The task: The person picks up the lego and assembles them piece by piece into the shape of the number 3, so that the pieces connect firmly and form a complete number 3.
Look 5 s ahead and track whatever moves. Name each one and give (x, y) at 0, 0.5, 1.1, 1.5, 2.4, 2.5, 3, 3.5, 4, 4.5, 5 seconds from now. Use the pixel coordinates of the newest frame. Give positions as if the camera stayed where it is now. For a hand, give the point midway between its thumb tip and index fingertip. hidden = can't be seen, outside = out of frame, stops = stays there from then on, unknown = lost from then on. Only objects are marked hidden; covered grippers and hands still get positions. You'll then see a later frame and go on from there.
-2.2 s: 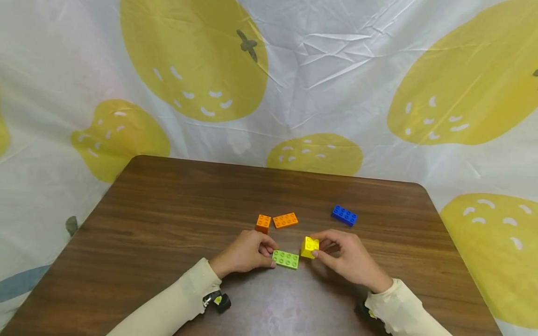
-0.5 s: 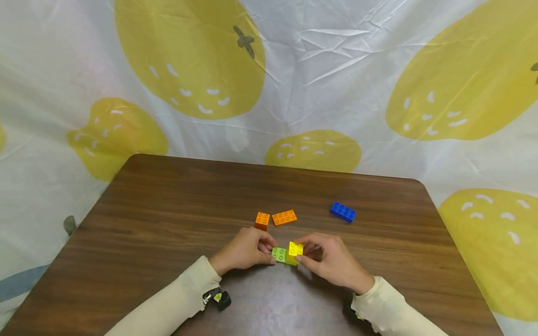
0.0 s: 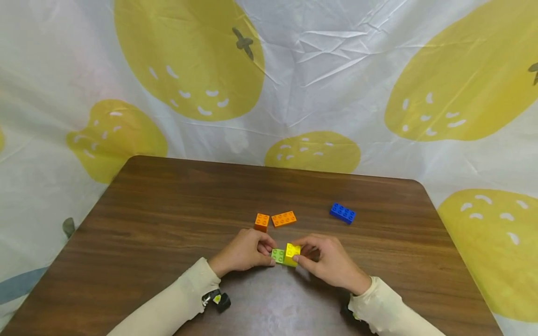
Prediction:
right hand: (295, 247) (295, 249) (294, 249) (292, 250) (294, 251) (294, 251) (294, 250) (294, 241) (291, 231) (287, 222) (283, 219)

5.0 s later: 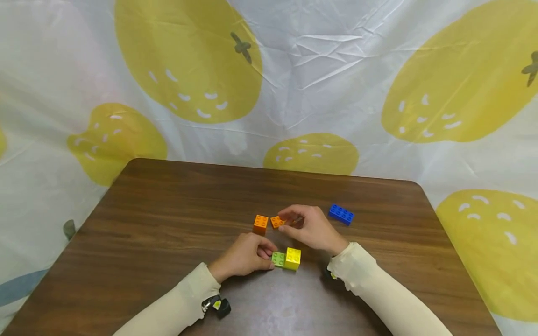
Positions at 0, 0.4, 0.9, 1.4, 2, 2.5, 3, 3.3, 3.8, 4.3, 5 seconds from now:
blue rectangular lego brick: (340, 214) (340, 214) (340, 214) (340, 214) (340, 214) (340, 214) (342, 214) (342, 214) (341, 212) (339, 210) (328, 213)
right hand: (281, 220) (282, 215) (296, 208) (317, 204) (332, 204) (340, 206) (342, 210) (342, 211) (342, 209) (342, 207) (331, 212)

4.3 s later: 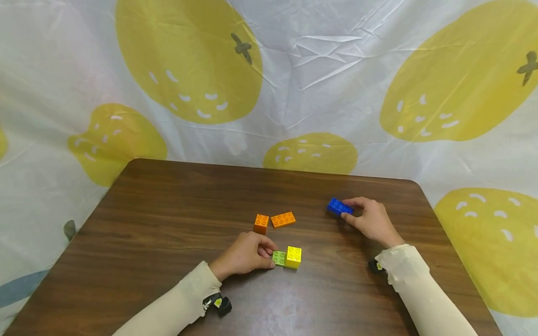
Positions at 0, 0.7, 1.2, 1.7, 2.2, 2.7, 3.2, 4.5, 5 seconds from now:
blue rectangular lego brick: (340, 208) (329, 211) (320, 217) (309, 226) (300, 234) (294, 241) (291, 247) stops
left hand: (278, 254) (279, 254) (278, 254) (278, 254) (279, 254) (278, 253) (278, 253) (283, 244) (283, 244)
right hand: (342, 206) (330, 211) (323, 218) (313, 226) (304, 233) (298, 239) (296, 244) stops

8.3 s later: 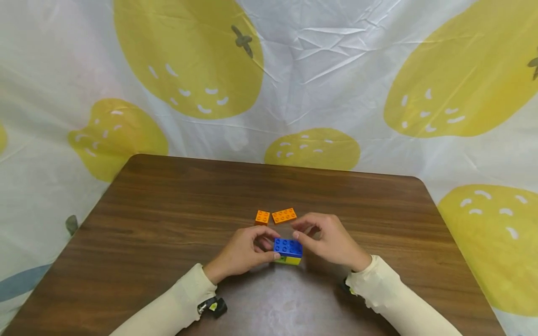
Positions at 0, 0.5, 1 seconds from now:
right hand: (294, 228) (286, 221) (280, 214)

